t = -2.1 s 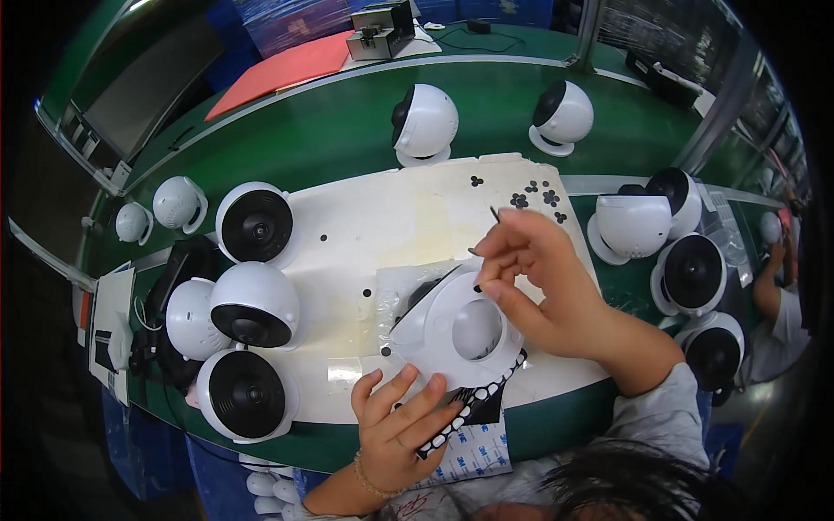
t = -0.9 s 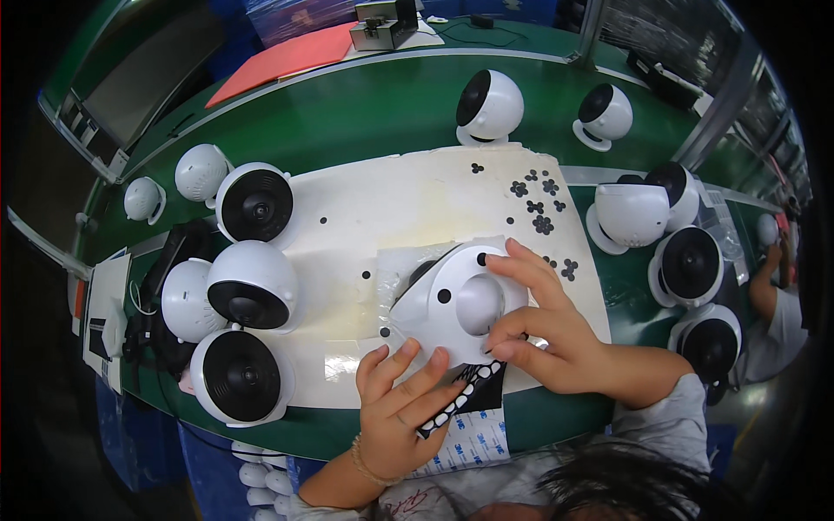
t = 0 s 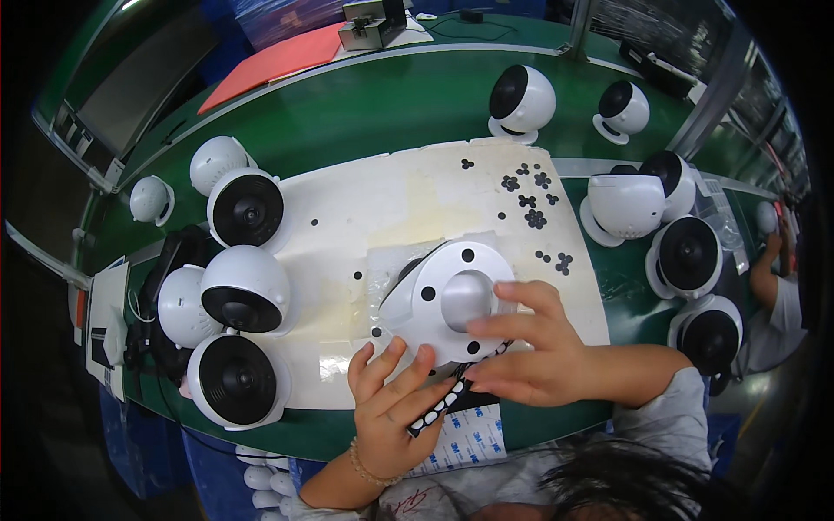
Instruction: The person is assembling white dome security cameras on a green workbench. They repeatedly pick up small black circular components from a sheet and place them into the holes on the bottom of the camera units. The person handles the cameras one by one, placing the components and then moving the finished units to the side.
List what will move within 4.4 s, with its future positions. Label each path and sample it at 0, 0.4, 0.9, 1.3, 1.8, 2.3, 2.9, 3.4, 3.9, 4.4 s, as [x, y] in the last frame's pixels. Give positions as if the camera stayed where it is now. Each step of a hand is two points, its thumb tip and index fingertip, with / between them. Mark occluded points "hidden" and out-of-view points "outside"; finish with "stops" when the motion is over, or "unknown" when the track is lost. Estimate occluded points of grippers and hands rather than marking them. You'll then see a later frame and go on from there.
white dome camera: [447, 300] [447, 300] [447, 300] [455, 231] [589, 97] stops
white dome camera: [523, 102] [523, 102] [523, 102] [523, 102] [523, 102] [573, 96] [448, 303] [426, 306] stops
black sheet of adhesive dots: [453, 392] [464, 380] [464, 382] [470, 384] [479, 392] [481, 390] [466, 383] [442, 391] [437, 387] [421, 396]
left hand: [433, 405]/[451, 383] [432, 406]/[447, 384] [435, 408]/[446, 383] [437, 415]/[450, 393] [438, 432]/[456, 405] [451, 423]/[464, 394] [432, 407]/[436, 382] [413, 396]/[397, 392] stops
right hand: [486, 386]/[482, 372] [520, 311]/[520, 305] [525, 319]/[525, 297] [511, 197]/[491, 197] [512, 131]/[524, 131] [553, 124]/[560, 117] [454, 270]/[433, 234] [493, 380]/[482, 351] [523, 352]/[514, 345] [476, 416]/[450, 432]

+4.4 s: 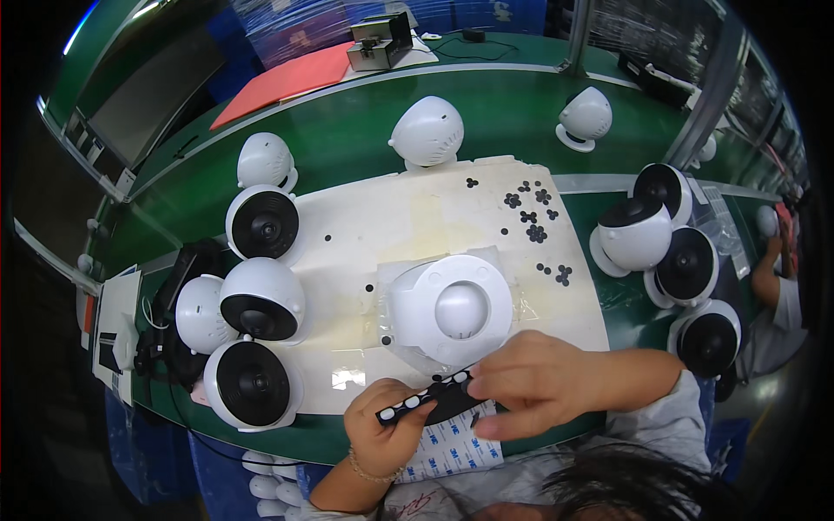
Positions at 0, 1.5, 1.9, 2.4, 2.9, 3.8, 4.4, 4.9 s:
white dome camera: [427, 132] [427, 132] [427, 132] [427, 132] [427, 132] [588, 126] [322, 241] [321, 248]
white dome camera: [265, 163] [265, 163] [265, 163] [265, 163] [265, 163] [265, 163] [265, 163] [485, 106]
black sheet of adhesive dots: [437, 397] [453, 387] [461, 388] [454, 393] [454, 395] [480, 384] [480, 384] [489, 381]
left hand: [429, 402]/[414, 397] [415, 410]/[423, 392] [423, 412]/[436, 390] [425, 407]/[439, 387] [427, 407]/[443, 385] [440, 412]/[452, 390] [447, 416]/[452, 390] [459, 415]/[464, 390]
right hand: [489, 413]/[466, 425] [476, 297]/[456, 262] [447, 297]/[422, 233] [471, 340]/[459, 322] [460, 365]/[459, 353] [581, 136]/[586, 91] [331, 260]/[311, 188] [488, 103]/[517, 89]

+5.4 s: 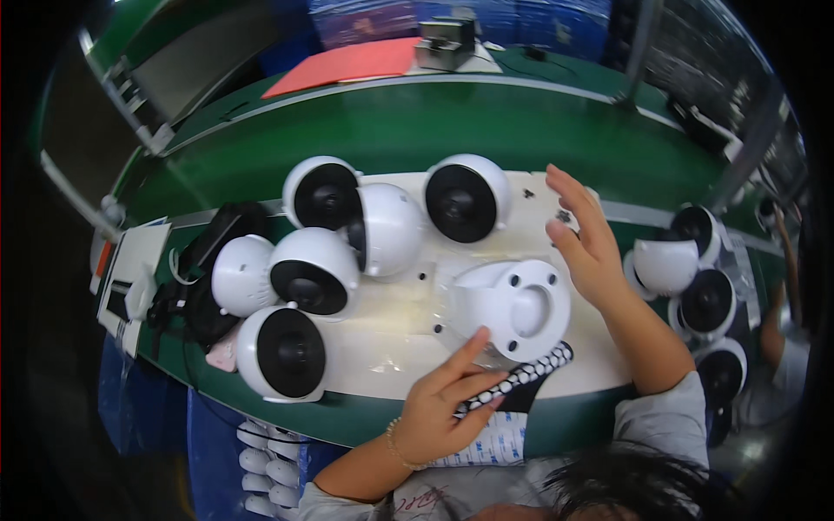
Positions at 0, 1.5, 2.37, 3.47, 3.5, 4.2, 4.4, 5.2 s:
white dome camera: [511, 307] [511, 307] [605, 147] [640, 159] stops
white dome camera: [465, 198] [465, 198] [465, 198] [515, 302] [518, 302] [530, 299] stops
black sheet of adhesive dots: [519, 379] [508, 385] [531, 389] [506, 380] [506, 380] [493, 379] stops
left hand: [494, 401]/[503, 376] [476, 396]/[488, 376] [485, 415]/[506, 394] [478, 401]/[480, 377] [477, 397]/[477, 376] [466, 389]/[447, 382] [475, 393]/[452, 388] [473, 395]/[451, 384]
right hand: [552, 234]/[554, 190] [560, 353]/[565, 335] [590, 186]/[589, 175] [552, 258]/[539, 248] [556, 268]/[548, 243] [564, 365]/[570, 347] [557, 368]/[557, 344] [555, 380]/[543, 369]

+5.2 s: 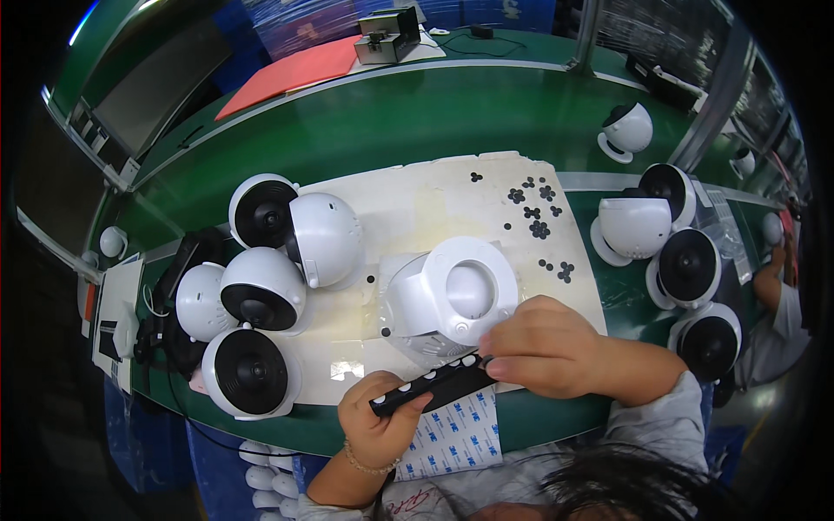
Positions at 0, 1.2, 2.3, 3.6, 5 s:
black sheet of adhesive dots: [437, 384] [444, 381] [475, 379] [479, 379] [467, 386]
left hand: [428, 395]/[402, 386] [442, 384]/[438, 370] [436, 404]/[437, 390] [441, 405]/[450, 384] [440, 397]/[450, 379]
right hand: [503, 374]/[479, 366] [495, 400]/[465, 372] [502, 271]/[507, 183] [463, 288]/[447, 210] [481, 349]/[475, 342]

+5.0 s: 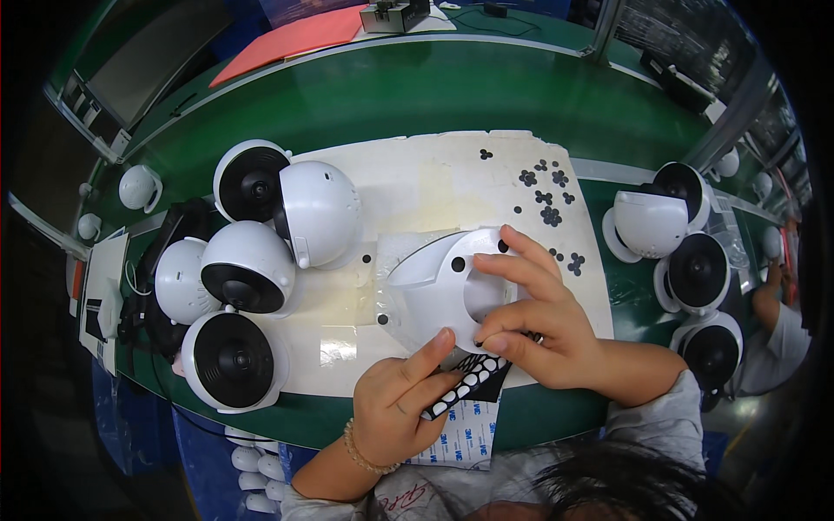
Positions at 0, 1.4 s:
right hand: [492, 346]/[485, 337] [525, 316]/[521, 308]

